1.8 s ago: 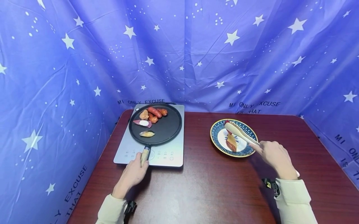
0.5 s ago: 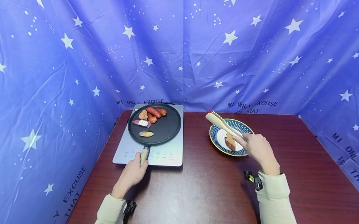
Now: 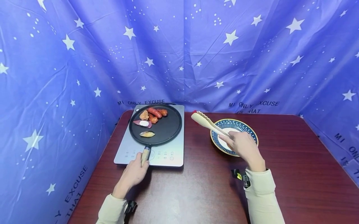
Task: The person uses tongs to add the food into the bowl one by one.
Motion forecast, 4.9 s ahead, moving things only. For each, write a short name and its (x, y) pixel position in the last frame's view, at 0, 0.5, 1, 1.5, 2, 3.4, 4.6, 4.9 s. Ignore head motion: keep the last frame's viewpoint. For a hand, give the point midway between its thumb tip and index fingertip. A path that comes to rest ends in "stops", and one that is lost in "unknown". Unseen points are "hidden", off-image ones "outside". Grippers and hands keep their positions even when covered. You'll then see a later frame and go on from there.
cream kitchen tongs: (216, 129) (202, 129) (194, 128) (187, 128) (185, 131) (183, 131) (182, 125) (181, 123)
dark red meat slice: (195, 113) (180, 114) (173, 117) (167, 118) (165, 120) (166, 124) (168, 119) (168, 118)
right hand: (231, 141) (217, 140) (208, 139) (201, 138) (197, 140) (194, 138) (193, 130) (191, 128)

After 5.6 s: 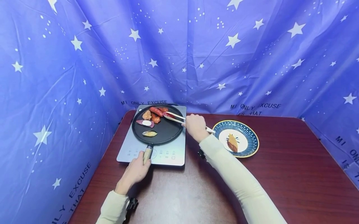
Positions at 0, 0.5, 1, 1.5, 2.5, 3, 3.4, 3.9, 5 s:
cream kitchen tongs: (182, 120) (183, 119) (184, 118) (184, 118) (184, 119) (184, 119) (188, 117) (203, 124) (244, 139)
right hand: (190, 125) (191, 123) (192, 122) (193, 122) (192, 124) (192, 124) (197, 123) (213, 130) (253, 147)

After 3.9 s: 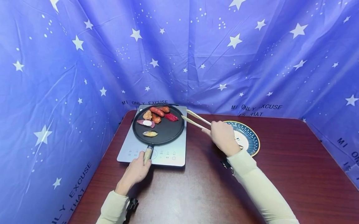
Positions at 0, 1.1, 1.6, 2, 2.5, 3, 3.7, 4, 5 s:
cream kitchen tongs: (204, 124) (245, 140) (253, 150) (253, 153) (254, 153) (256, 151) (255, 151) (255, 148) (253, 147)
golden yellow food slice: (233, 141) (233, 141) (233, 141) (233, 141) (233, 141) (235, 140) (236, 139) (237, 136) (235, 133)
right hand: (214, 131) (254, 148) (264, 160) (266, 163) (267, 163) (267, 162) (267, 161) (266, 158) (264, 157)

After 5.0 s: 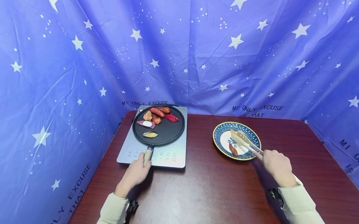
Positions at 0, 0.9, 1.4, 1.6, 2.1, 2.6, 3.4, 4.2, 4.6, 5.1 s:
cream kitchen tongs: (254, 148) (252, 146) (251, 145) (250, 144) (246, 142) (240, 138) (222, 135) (204, 135) (198, 135) (194, 136)
golden yellow food slice: (236, 134) (231, 131) (228, 129) (227, 127) (221, 124) (215, 121) (198, 119) (180, 122) (174, 124) (171, 126)
right hand: (265, 159) (263, 157) (263, 155) (263, 154) (257, 151) (251, 148) (234, 144) (217, 144) (209, 144) (205, 144)

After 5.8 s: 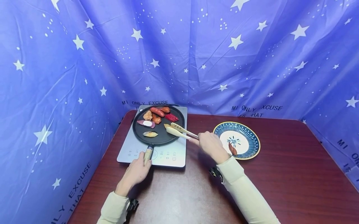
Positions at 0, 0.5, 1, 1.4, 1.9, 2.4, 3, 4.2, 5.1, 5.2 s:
cream kitchen tongs: (190, 136) (188, 135) (188, 133) (186, 132) (185, 131) (184, 129) (182, 128) (181, 125) (189, 126) (192, 126)
golden yellow food slice: (168, 127) (168, 126) (167, 125) (167, 124) (167, 123) stops
right hand: (200, 143) (199, 142) (197, 140) (195, 138) (194, 137) (192, 135) (190, 133) (188, 130) (199, 132) (202, 133)

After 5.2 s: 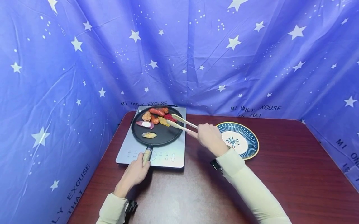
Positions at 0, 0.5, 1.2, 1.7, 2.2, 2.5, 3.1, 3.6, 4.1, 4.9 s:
cream kitchen tongs: (190, 127) (207, 130) (229, 139) (243, 148) (251, 155) (253, 158) (254, 156) (252, 155) (249, 151) (246, 146)
reddish-brown food piece: (232, 149) (232, 149) (232, 149) (232, 149) (232, 149) (232, 149) (233, 146) (233, 145) (230, 140) (228, 134)
right hand: (200, 134) (218, 139) (240, 148) (254, 158) (264, 165) (265, 168) (265, 165) (264, 164) (261, 161) (257, 157)

